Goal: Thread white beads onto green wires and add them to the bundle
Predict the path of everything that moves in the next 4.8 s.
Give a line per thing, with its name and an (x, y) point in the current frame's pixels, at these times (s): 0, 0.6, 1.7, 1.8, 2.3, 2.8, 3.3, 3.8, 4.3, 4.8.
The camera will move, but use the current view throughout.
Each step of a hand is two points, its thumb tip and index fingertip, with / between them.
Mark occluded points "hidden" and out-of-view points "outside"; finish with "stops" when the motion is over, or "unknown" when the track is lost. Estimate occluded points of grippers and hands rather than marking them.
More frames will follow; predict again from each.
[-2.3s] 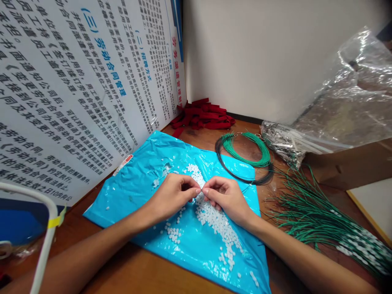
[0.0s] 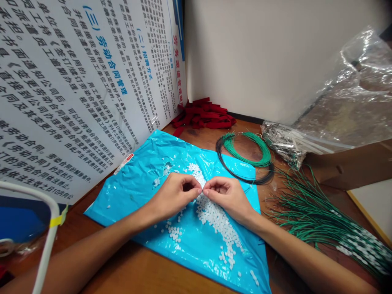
left hand: (200, 190)/(203, 195) (202, 188)/(202, 194) (207, 195)/(205, 194) (207, 196)/(206, 194) stops
right hand: (203, 191)/(204, 193) (205, 193)/(204, 194) (209, 197)/(208, 197) (209, 196)/(209, 197) (209, 197)/(209, 199) (209, 199)/(208, 201) stops

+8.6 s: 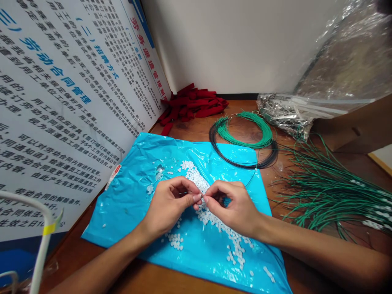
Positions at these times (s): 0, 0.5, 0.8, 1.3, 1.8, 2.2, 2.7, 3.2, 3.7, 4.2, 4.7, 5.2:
thin green wire: (247, 185) (247, 185) (247, 185) (247, 185) (247, 185) (247, 184) (247, 184) (247, 183) (208, 175) (210, 187) (235, 184) (242, 183)
small white bead: (202, 196) (202, 197) (202, 197) (203, 197) (202, 197) (201, 195) (202, 194) (201, 196) (241, 169) (244, 168) (247, 168) (250, 167)
left hand: (204, 195)/(199, 195) (204, 195)/(199, 195) (205, 198)/(200, 196) (204, 197)/(201, 196) (202, 196)/(202, 199) (201, 194)/(200, 196) (199, 194)/(204, 197) (198, 195)/(202, 197) (171, 170)/(170, 167) (184, 182)/(184, 182) (191, 189)/(194, 187) (195, 192)/(193, 184)
right hand: (207, 199)/(206, 204) (206, 200)/(206, 205) (205, 199)/(205, 204) (206, 199)/(207, 205) (205, 199)/(205, 205) (203, 199)/(200, 193) (201, 199)/(203, 194) (202, 200)/(199, 199) (246, 169)/(243, 174) (215, 182)/(207, 173) (198, 191)/(195, 193) (197, 191)/(197, 192)

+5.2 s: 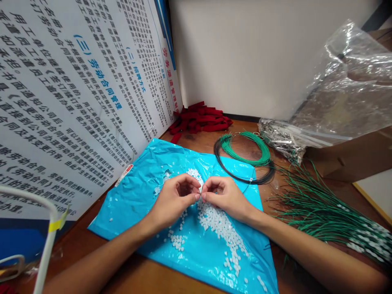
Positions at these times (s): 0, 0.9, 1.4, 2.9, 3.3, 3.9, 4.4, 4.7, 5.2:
left hand: (202, 195)/(200, 189) (202, 201)/(203, 197) (203, 201)/(204, 197) (197, 195)/(201, 195) (191, 201)/(195, 200) (202, 196)/(207, 195) (206, 197)/(206, 196) stops
right hand: (203, 195)/(202, 197) (206, 202)/(206, 202) (206, 203)/(206, 202) (205, 198)/(204, 201) (205, 201)/(204, 203) (206, 202)/(206, 203) (208, 200)/(207, 202) stops

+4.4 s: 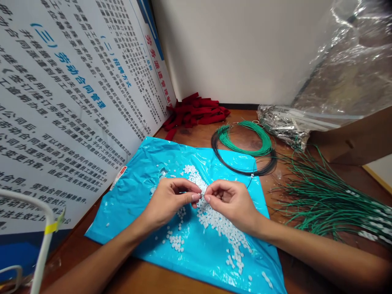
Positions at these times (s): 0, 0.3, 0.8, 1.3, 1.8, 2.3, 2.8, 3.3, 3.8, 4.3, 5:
right hand: (205, 198)/(205, 201) (205, 198)/(204, 201) (205, 198)/(205, 200) (206, 198)/(205, 201) (206, 198)/(206, 202) (207, 199)/(207, 202) (207, 199)/(206, 203) (208, 200)/(207, 205) (208, 202)/(207, 205) (209, 202)/(208, 207) (204, 196)/(203, 199)

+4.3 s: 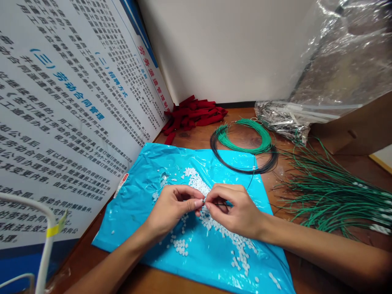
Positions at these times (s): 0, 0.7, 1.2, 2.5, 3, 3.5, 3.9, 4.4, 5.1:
thin green wire: (248, 187) (248, 187) (248, 186) (204, 175) (206, 176) (203, 170) (198, 170) (198, 188) (187, 171)
small white bead: (254, 168) (253, 169) (253, 168) hidden hidden hidden hidden hidden (284, 183)
small white bead: (203, 201) (202, 199) (202, 199) (244, 161) (245, 165) (244, 160) (235, 154) (246, 161) (276, 181)
left hand: (207, 202)/(205, 202) (203, 198)/(203, 200) (202, 198)/(204, 202) (167, 167)/(166, 171) (166, 167)/(166, 171) (163, 164)/(162, 166) (152, 173)/(149, 149) unknown
right hand: (209, 204)/(209, 210) (204, 198)/(203, 201) (202, 202)/(203, 201) (254, 163)/(239, 161) (247, 166)/(241, 167) (248, 158)/(246, 162) (244, 161)/(235, 162) (236, 186)/(227, 185) (300, 186)/(286, 186)

